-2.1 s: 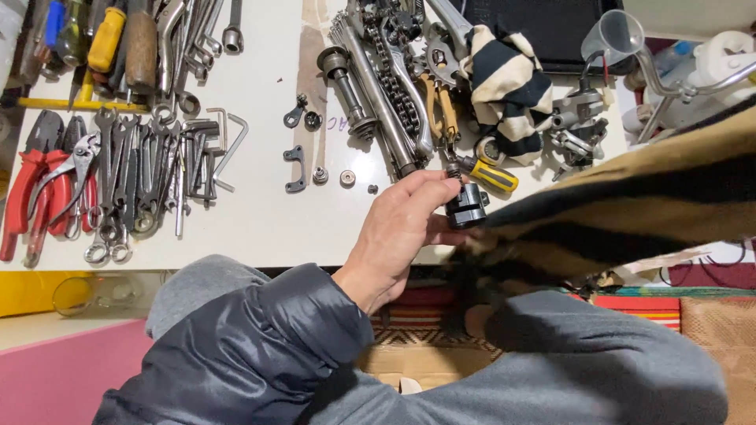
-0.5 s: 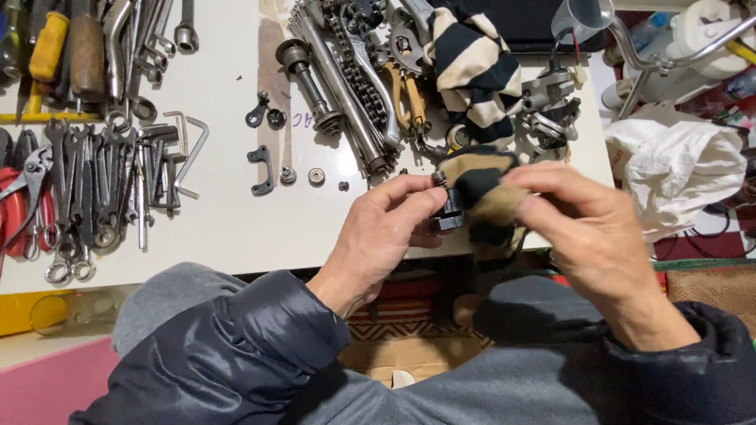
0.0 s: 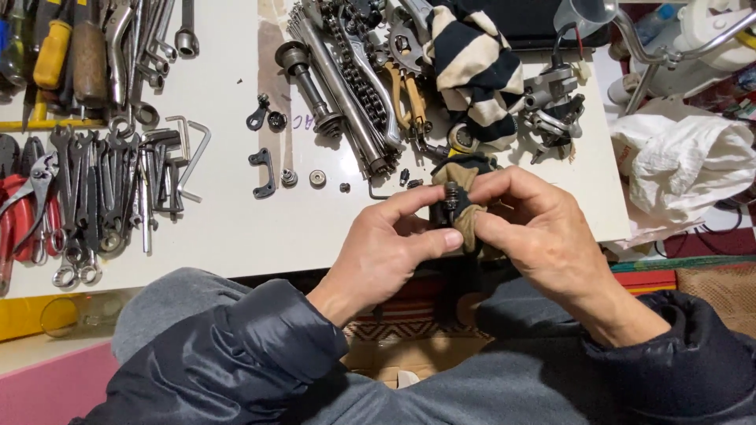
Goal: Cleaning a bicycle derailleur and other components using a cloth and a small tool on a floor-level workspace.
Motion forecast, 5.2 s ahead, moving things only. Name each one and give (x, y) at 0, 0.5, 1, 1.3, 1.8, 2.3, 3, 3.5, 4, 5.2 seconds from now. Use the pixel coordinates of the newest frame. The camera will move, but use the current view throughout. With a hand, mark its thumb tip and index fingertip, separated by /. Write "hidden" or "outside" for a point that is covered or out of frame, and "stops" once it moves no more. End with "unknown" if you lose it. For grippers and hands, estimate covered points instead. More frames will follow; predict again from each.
black metal bicycle part with springs: (450, 209) (452, 212) (455, 214) (453, 217) (444, 207) (448, 208) (452, 215) (454, 218) (457, 223) (447, 212)
tan and black striped cloth: (472, 210) (469, 200) (483, 207) (469, 208) (474, 213) (485, 212) (485, 215) (487, 215) (486, 216) (463, 218)
left hand: (452, 240)/(451, 193) (452, 246)/(448, 199) (451, 246)/(449, 197) (458, 253)/(455, 207) (445, 236)/(451, 190) (447, 237)/(463, 189) (457, 253)/(466, 195) (461, 258)/(464, 199) (465, 260)/(464, 202) (432, 203)/(445, 194)
right hand: (478, 225)/(470, 207) (472, 228)/(466, 205) (499, 206)/(491, 180) (474, 231)/(463, 201) (488, 215)/(476, 183) (499, 209)/(492, 181) (493, 220)/(486, 196) (494, 223)/(492, 201) (490, 226)/(491, 203) (471, 246)/(463, 211)

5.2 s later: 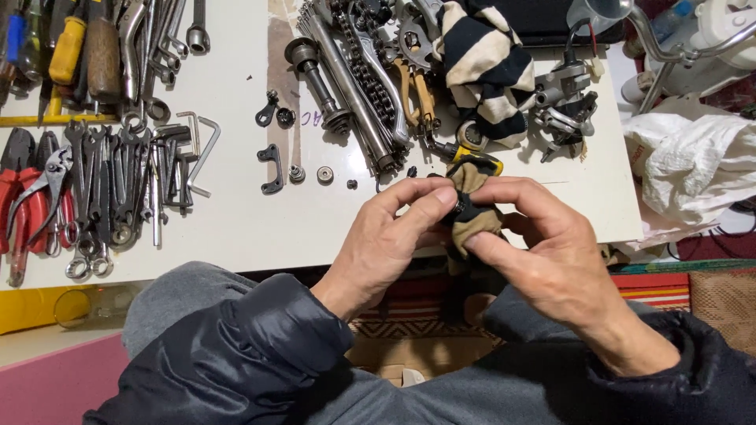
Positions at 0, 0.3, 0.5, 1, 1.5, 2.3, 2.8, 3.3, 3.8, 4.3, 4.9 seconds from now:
black metal bicycle part with springs: (458, 210) (465, 212) (468, 217) (458, 211) (466, 215) (457, 221) (449, 198) (442, 202) (440, 206) (433, 198) (434, 197)
tan and black striped cloth: (475, 217) (480, 217) (481, 220) (484, 220) (487, 225) (487, 222) (493, 219) (485, 229) (483, 217) (464, 220) (464, 221)
left hand: (443, 201)/(457, 192) (448, 199)/(461, 195) (451, 204)/(463, 205) (442, 202)/(460, 204) (452, 207)/(465, 206) (445, 195)/(463, 212) (427, 191)/(452, 188) (422, 183)/(447, 189) (433, 194)/(455, 199) (447, 211)/(450, 200) (447, 205)/(451, 210)
right hand: (482, 245)/(475, 210) (485, 245)/(481, 215) (489, 245)/(481, 218) (491, 243)/(485, 199) (496, 239)/(489, 205) (498, 222)/(486, 189) (524, 199)/(509, 173) (496, 223)/(484, 190) (499, 227)/(495, 188) (466, 242)/(457, 212) (472, 243)/(463, 209)

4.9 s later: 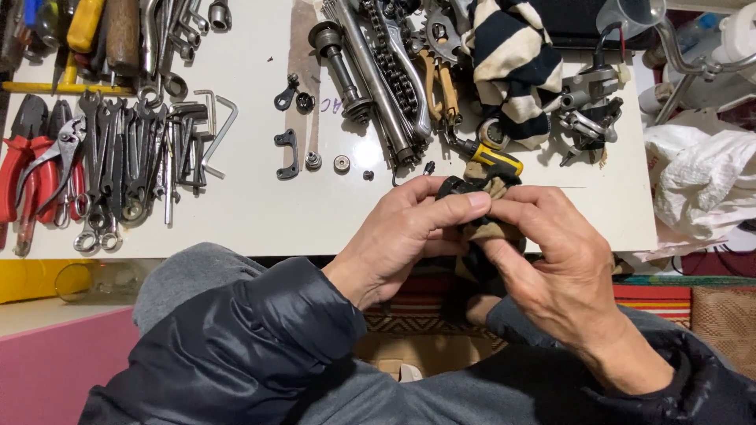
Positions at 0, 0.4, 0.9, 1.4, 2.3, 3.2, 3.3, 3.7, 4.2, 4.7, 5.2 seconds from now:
black metal bicycle part with springs: (458, 192) (467, 196) (475, 195) (470, 190) (481, 202) (447, 218) (449, 222) (458, 227) (469, 226) (444, 211) (448, 218)
tan and black striped cloth: (487, 220) (498, 199) (505, 210) (511, 202) (495, 265) (487, 212) (480, 225) (486, 230) (483, 245) (496, 237) (500, 226)
left hand: (472, 202)/(473, 207) (479, 227)/(471, 172) (488, 243)/(480, 165) (477, 210)/(479, 176) (491, 261)/(495, 173) (451, 168)/(472, 213) (452, 170)/(470, 216) (463, 181)/(458, 228) (472, 202)/(461, 204) (439, 162)/(458, 202) (441, 165)/(468, 224)
right hand: (493, 242)/(487, 207) (493, 239)/(487, 211) (498, 244)/(487, 222) (499, 237)/(494, 203) (523, 250)/(504, 219) (508, 249)/(488, 217) (501, 245)/(477, 219) (506, 247)/(478, 228) (506, 253)/(475, 235) (529, 226)/(510, 193) (525, 232)/(513, 196)

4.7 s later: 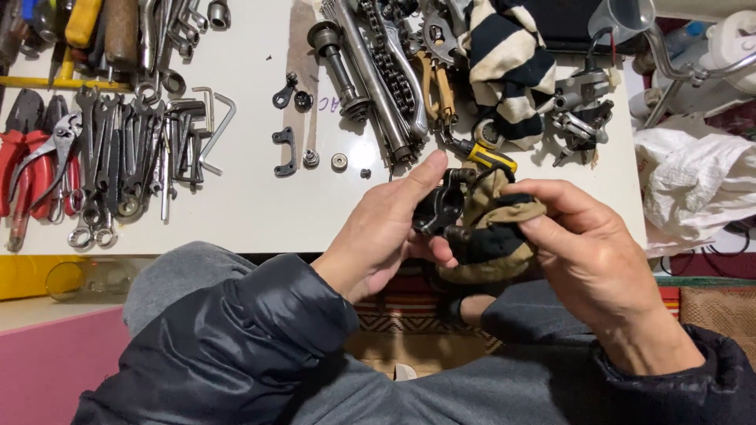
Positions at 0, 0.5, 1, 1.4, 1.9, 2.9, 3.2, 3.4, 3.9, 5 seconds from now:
black metal bicycle part with springs: (442, 207) (446, 214) (452, 221) (458, 223) (456, 225) (470, 217) stops
tan and black striped cloth: (494, 234) (498, 222) (482, 235) (482, 252) (477, 252) (497, 243) (499, 237) (498, 237) (517, 203) (535, 211)
left hand: (438, 157)/(456, 198) (439, 160)/(466, 220) (453, 172)/(457, 224) (469, 196)/(448, 214) (466, 198)/(451, 206) (473, 202)/(451, 203) (468, 197)/(455, 201) (464, 197)/(451, 204) (479, 216)/(463, 205) (483, 238)/(478, 194)
right hand: (528, 223)/(508, 189) (523, 229)/(511, 192) (505, 253)/(474, 223) (499, 255)/(472, 242) (497, 248)/(473, 234) (502, 257)/(490, 234) (501, 255)/(495, 234) (505, 256)/(501, 234) (556, 208)/(558, 177) (575, 195)/(572, 160)

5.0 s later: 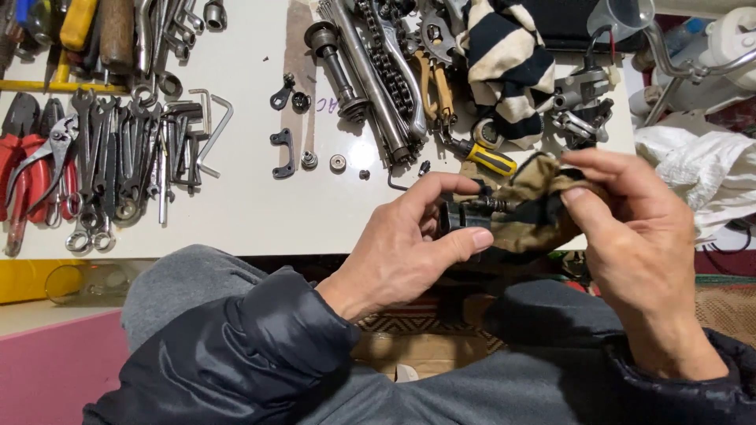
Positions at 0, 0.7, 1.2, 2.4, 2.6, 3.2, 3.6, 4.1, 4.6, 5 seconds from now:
black metal bicycle part with springs: (465, 216) (467, 225) (469, 225) (473, 222) (470, 223) (473, 245) (472, 246) (473, 232) (465, 212) (461, 215)
tan and black striped cloth: (532, 213) (511, 234) (518, 233) (515, 231) (522, 230) (523, 234) (521, 233) (526, 222) (525, 217) (502, 234)
left hand: (480, 241)/(475, 197) (478, 252)/(488, 211) (477, 253)/(487, 214) (486, 244)/(493, 213) (483, 243)/(491, 212) (479, 235)/(489, 224) (478, 235)/(488, 225) (471, 202)/(488, 217) (456, 181)/(468, 218) (454, 181)/(462, 214)
right hand: (571, 197)/(568, 162) (523, 226)/(508, 222) (519, 231)/(510, 228) (509, 232)/(510, 221) (508, 237)/(505, 217) (507, 243)/(504, 222) (506, 244)/(505, 228) (529, 241)/(529, 182) (576, 206)/(570, 183) (508, 264)/(499, 219)

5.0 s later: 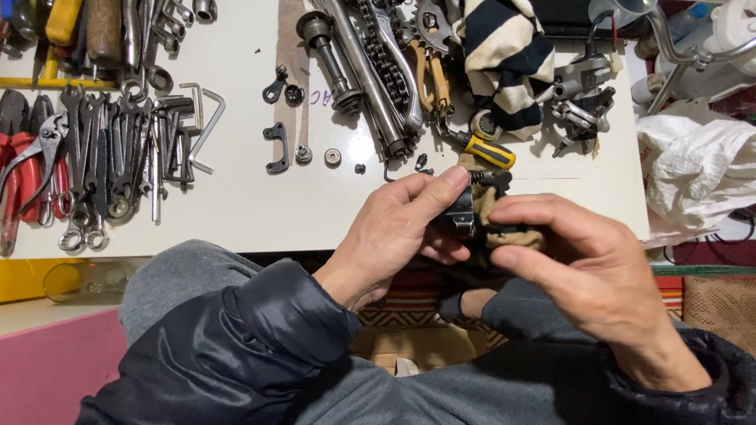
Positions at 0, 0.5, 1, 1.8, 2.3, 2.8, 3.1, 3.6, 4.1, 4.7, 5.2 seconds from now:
tan and black striped cloth: (503, 229) (505, 237) (511, 244) (511, 244) (512, 246) (487, 258) (481, 265) (486, 261) (502, 256) (516, 252) (515, 256)
left hand: (454, 175)/(463, 209) (454, 177)/(466, 195) (463, 183)/(471, 199) (467, 195)/(471, 207) (470, 201)/(470, 205) (474, 207)/(470, 200) (467, 192)/(465, 210) (465, 193)/(464, 208) (473, 207)/(470, 202) (475, 226)/(477, 199) (478, 230)/(477, 211)
right hand: (510, 259)/(500, 213) (510, 249)/(496, 202) (497, 253)/(486, 227) (497, 256)/(490, 243) (499, 256)/(490, 246) (496, 242)/(483, 236) (491, 249)/(486, 248) (487, 251)/(482, 230) (492, 248)/(492, 238) (499, 248)/(500, 239) (492, 258)/(494, 246)

